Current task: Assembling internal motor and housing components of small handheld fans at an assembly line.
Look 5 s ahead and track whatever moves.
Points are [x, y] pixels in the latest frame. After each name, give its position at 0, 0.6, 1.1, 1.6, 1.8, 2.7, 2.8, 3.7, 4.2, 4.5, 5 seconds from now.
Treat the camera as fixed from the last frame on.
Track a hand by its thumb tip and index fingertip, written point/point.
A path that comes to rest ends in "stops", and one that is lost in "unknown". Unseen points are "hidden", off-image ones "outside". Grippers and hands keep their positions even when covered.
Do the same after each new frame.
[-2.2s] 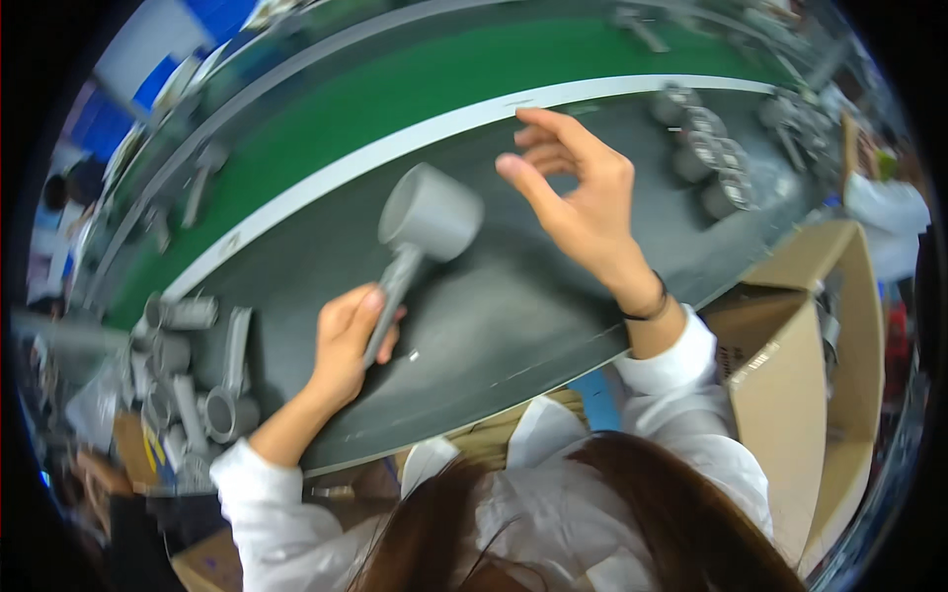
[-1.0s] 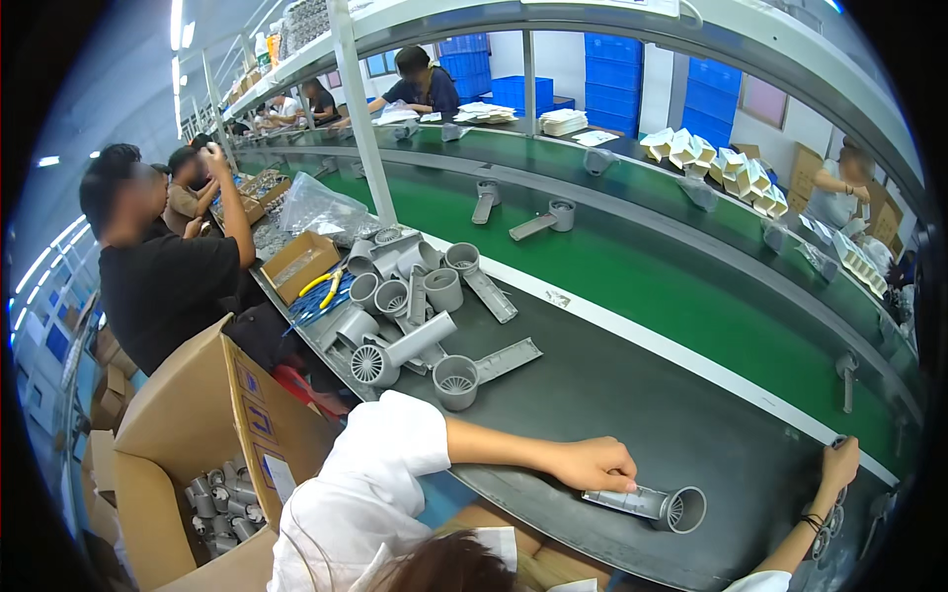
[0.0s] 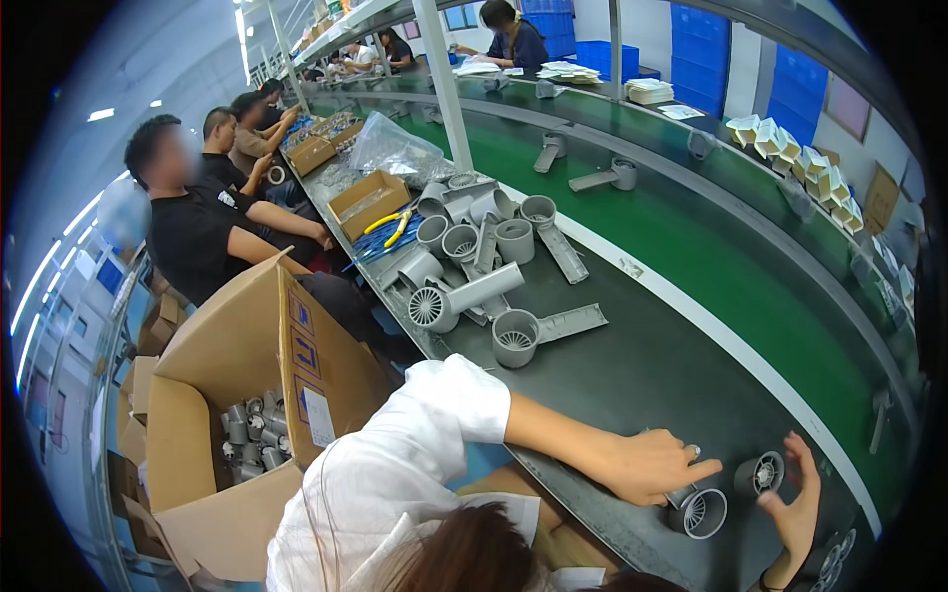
gray motor cylinder with red wire: [760, 475] [747, 478] [732, 484] [735, 493] [733, 497] [741, 512] [742, 504] [758, 492] stops
left hand: [655, 502]/[711, 461] [660, 511]/[701, 456] [717, 498]/[726, 456] [736, 475]/[722, 466] [739, 470]/[727, 467] [739, 467]/[714, 482] [738, 464]/[719, 479] [733, 461]/[733, 469] [725, 465]/[719, 471] stops
right hand: [770, 483]/[788, 452] [733, 497]/[759, 454] [732, 480]/[755, 448] [737, 477]/[755, 456] [728, 489]/[751, 468] [712, 528]/[760, 485] [714, 523]/[763, 479] [732, 497]/[750, 477] [726, 502]/[781, 470] [721, 504]/[783, 476] [725, 500]/[759, 479]

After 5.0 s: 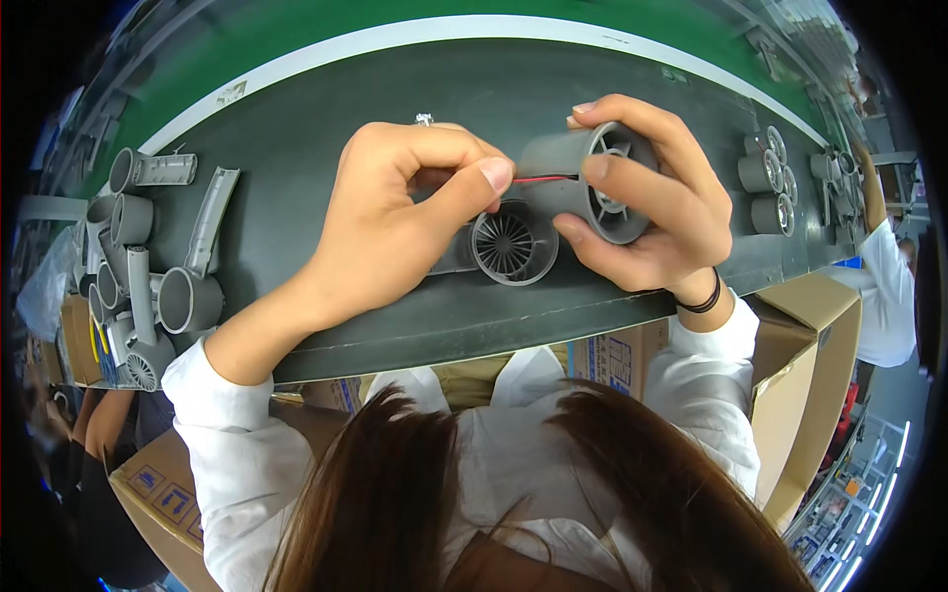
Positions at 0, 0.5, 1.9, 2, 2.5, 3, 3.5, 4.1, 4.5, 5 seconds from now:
gray fan housing with handle: [501, 246] [501, 246] [501, 246] [501, 246] [501, 246] [500, 239] [513, 244] [529, 238] [521, 236] [508, 233]
gray motor cylinder with red wire: [588, 182] [605, 178] [582, 207] [581, 206] [596, 205] [606, 236] [546, 241] [542, 233] [523, 210] [511, 212]
left hand: [496, 166]/[504, 187] [427, 266]/[428, 189] [482, 199]/[451, 215] [481, 194]/[450, 204] [429, 247]/[414, 189] [415, 238]/[426, 224] [477, 263]/[465, 233] [473, 258]/[475, 249] [459, 253]/[453, 236] [453, 245]/[449, 229]
right hand: [563, 208]/[588, 152] [566, 203]/[587, 166] [551, 244]/[587, 198] [553, 235]/[578, 195] [578, 225]/[583, 186] [594, 245]/[581, 220] [556, 262]/[535, 234] [538, 263]/[528, 231] [511, 227]/[526, 178] [501, 235]/[529, 184]

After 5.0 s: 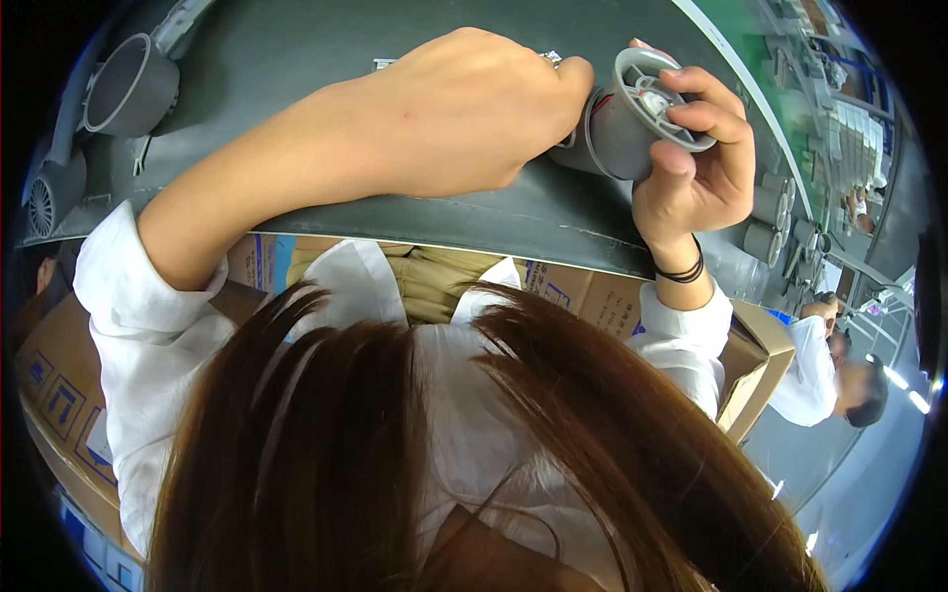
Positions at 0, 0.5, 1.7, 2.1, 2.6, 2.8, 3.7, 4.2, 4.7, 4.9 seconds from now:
gray fan housing with handle: [578, 136] [575, 128] [569, 114] [567, 125] [591, 133] [568, 122] [551, 157] [526, 133] [538, 130] [523, 131]
gray motor cylinder with red wire: [644, 115] [646, 106] [639, 98] [636, 109] [633, 133] [635, 169] [611, 198] [586, 152] [598, 128] [584, 122]
left hand: [519, 119]/[530, 98] [546, 111]/[548, 85] [510, 105]/[517, 74] [512, 112]/[512, 85] [517, 140]/[526, 119] [483, 165]/[511, 149] [495, 194]/[498, 185] [466, 185]/[489, 161] [489, 141]/[481, 131] [482, 125]/[472, 122]
right hand: [626, 130]/[673, 102] [626, 161]/[676, 112] [630, 160]/[683, 142] [614, 163]/[670, 154] [598, 197]/[658, 172] [598, 220]/[655, 195] [520, 273]/[672, 150] [532, 198]/[616, 85] [585, 174]/[607, 59] [585, 178]/[599, 59]

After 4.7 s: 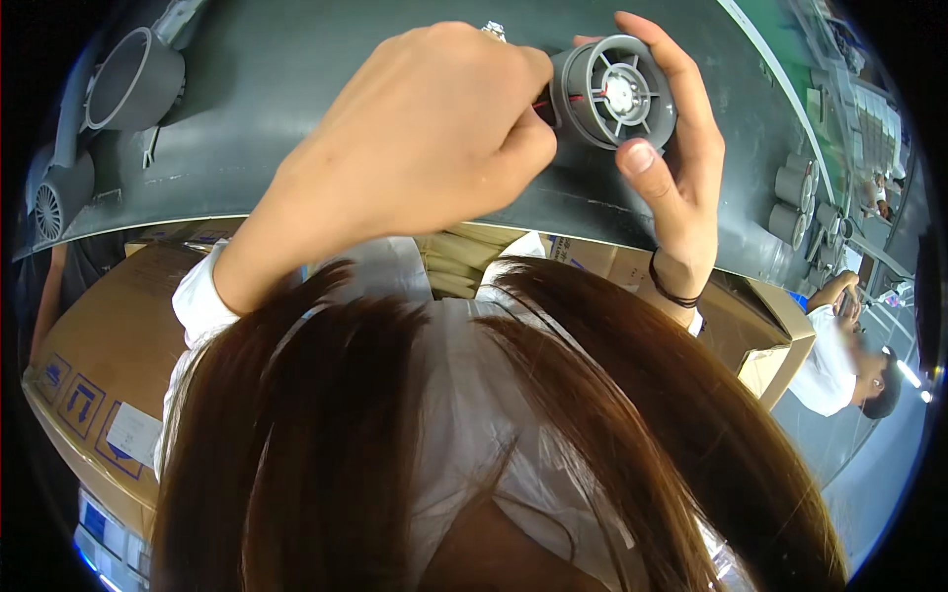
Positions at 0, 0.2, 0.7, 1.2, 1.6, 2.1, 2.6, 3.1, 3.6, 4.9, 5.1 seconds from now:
gray fan housing with handle: [551, 98] [529, 112] [552, 163] [526, 153] [490, 152] [504, 145] [533, 181] [620, 59] hidden hidden hidden
gray motor cylinder with red wire: [613, 93] [598, 91] [611, 107] [597, 146] [565, 135] [562, 139] [589, 161] [654, 65] hidden hidden hidden
gray fan housing with handle: [148, 62] [148, 62] [148, 62] [148, 62] [148, 62] [148, 62] [148, 62] [148, 62] [148, 62] [158, 98] [294, 51]
left hand: [501, 110]/[492, 100] [493, 94]/[482, 91] [495, 106]/[482, 125] [481, 153]/[474, 147] [425, 171]/[465, 151] [405, 190]/[441, 169] [389, 191]/[412, 172] [441, 118]/[411, 78] unknown
right hand: [601, 140]/[618, 24] [601, 145]/[610, 25] [688, 150]/[597, 18] [564, 182]/[581, 77] [558, 172]/[564, 82] [541, 166]/[562, 75] [520, 166]/[553, 76] [537, 115]/[545, 38] [513, 117]/[520, 54] [519, 133]/[524, 83] [526, 128]/[533, 76]

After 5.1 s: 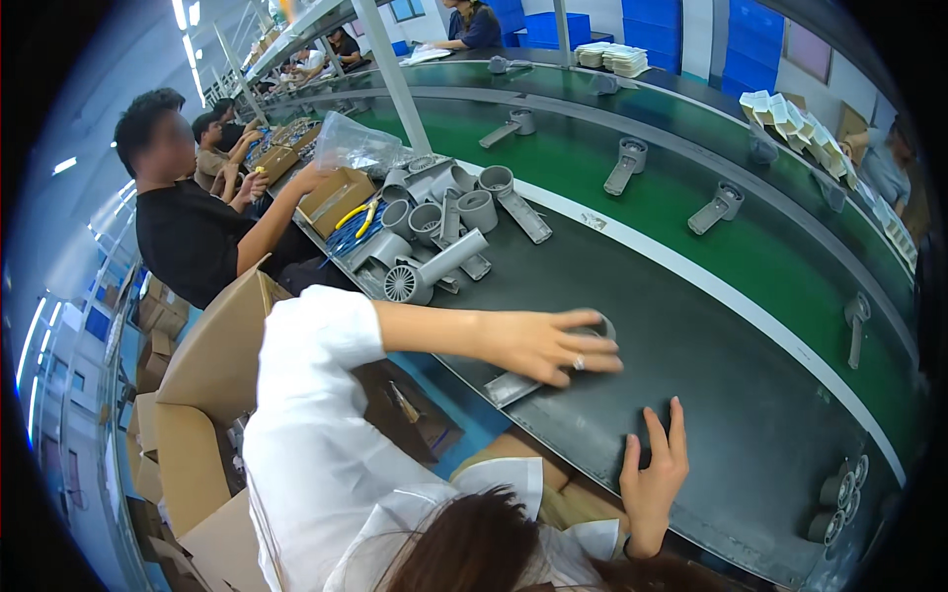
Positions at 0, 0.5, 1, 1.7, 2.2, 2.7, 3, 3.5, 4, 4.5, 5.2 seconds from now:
gray fan housing with handle: [560, 355] [624, 388] [617, 375] [639, 356] [658, 379] [630, 417] [646, 424] [672, 428] stops
gray motor cylinder with red wire: [835, 490] [835, 490] [835, 490] [828, 487] [753, 445] [729, 443] [723, 449] [722, 473] [684, 474] [677, 468] [672, 492]
left hand: [550, 376]/[556, 371] [576, 425]/[609, 416] [571, 376]/[627, 351] [609, 347]/[632, 370] [619, 405]/[665, 364] [601, 418]/[651, 380] [609, 403]/[661, 400] [633, 453]/[676, 414] [643, 439]/[645, 449] [636, 426]/[632, 448] [631, 447]/[617, 451]
right hand: [637, 443]/[650, 416] [733, 472]/[752, 454] [831, 491]/[863, 489] [829, 488]/[845, 476] [742, 450]/[778, 427] [707, 458]/[751, 405] [701, 463]/[743, 413] [701, 475]/[752, 435] [655, 482]/[702, 444] [640, 484]/[681, 451] [633, 496]/[667, 471]

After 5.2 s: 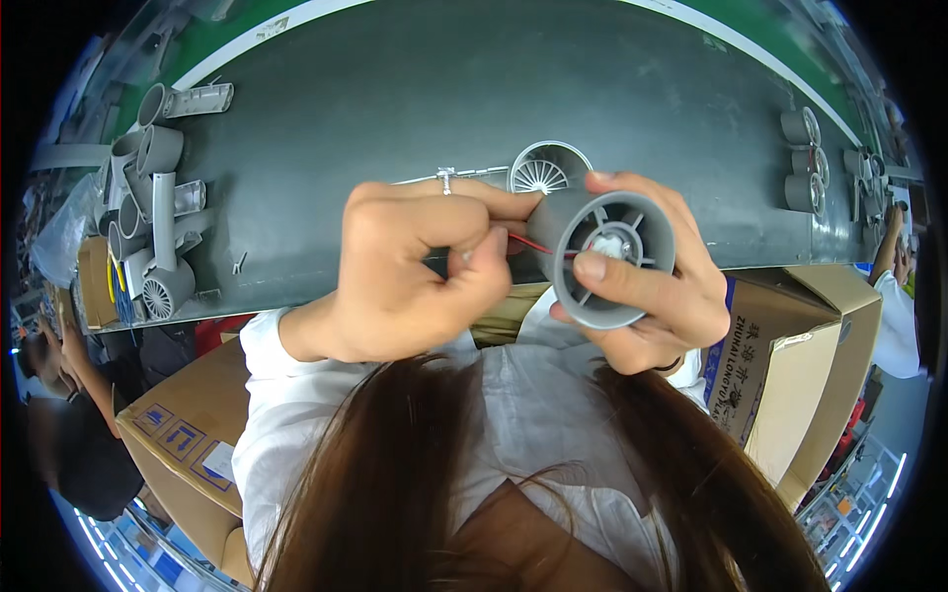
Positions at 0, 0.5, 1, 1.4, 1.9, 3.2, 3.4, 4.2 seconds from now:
gray fan housing with handle: [530, 175] [530, 175] [523, 185] [519, 190] [530, 197] [520, 210] [512, 210] [520, 205]
gray motor cylinder with red wire: [604, 255] [633, 225] [610, 195] [577, 191] [565, 172] [575, 215] [573, 224] [582, 221]
left hand: [493, 236]/[477, 256] [491, 223]/[462, 187] [480, 218]/[483, 178] [505, 218]/[505, 185] [509, 207]/[505, 194] [508, 234]/[502, 220] [502, 246]/[499, 229] [508, 243]/[498, 242]
right hand: [552, 298]/[575, 251] [597, 242]/[594, 208] [610, 221]/[582, 180] [590, 231]/[553, 185] [550, 224]/[561, 171] [543, 265]/[591, 228] [545, 282]/[590, 236] [553, 281]/[598, 232]

